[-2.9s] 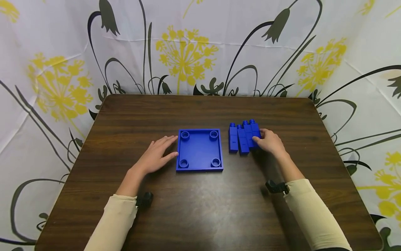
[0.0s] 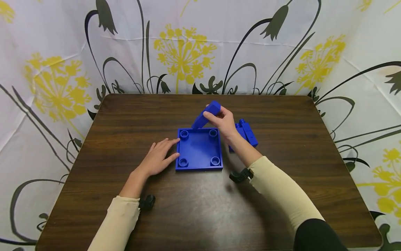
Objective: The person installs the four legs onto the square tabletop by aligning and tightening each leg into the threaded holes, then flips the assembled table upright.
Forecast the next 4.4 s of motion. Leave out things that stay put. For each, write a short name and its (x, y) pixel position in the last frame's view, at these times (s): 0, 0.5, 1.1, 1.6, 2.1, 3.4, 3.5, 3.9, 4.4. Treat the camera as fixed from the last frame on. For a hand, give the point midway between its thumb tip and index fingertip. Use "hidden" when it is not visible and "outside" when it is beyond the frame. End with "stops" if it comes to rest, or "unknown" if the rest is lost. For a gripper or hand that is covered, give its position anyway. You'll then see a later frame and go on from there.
blue square table leg: (206, 116) (188, 121) (183, 121) stops
right hand: (198, 111) (177, 116) (172, 120) stops

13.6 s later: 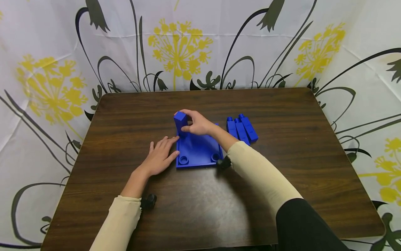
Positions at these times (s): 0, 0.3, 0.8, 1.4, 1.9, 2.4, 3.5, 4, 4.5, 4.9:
right hand: (171, 122) (172, 123) (172, 123) (172, 123) (171, 122) (172, 124) (173, 124) (173, 124) (173, 123) (183, 121)

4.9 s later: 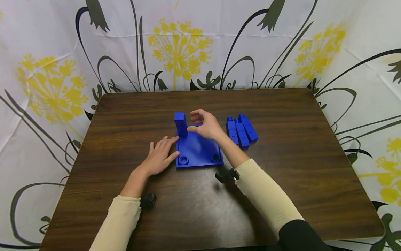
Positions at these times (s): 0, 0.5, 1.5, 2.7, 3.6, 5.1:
blue square table leg: (249, 128) (245, 124) (250, 127) (265, 115) (238, 109) (214, 120)
right hand: (182, 121) (234, 122) (246, 131) (255, 115) (227, 106) (204, 119)

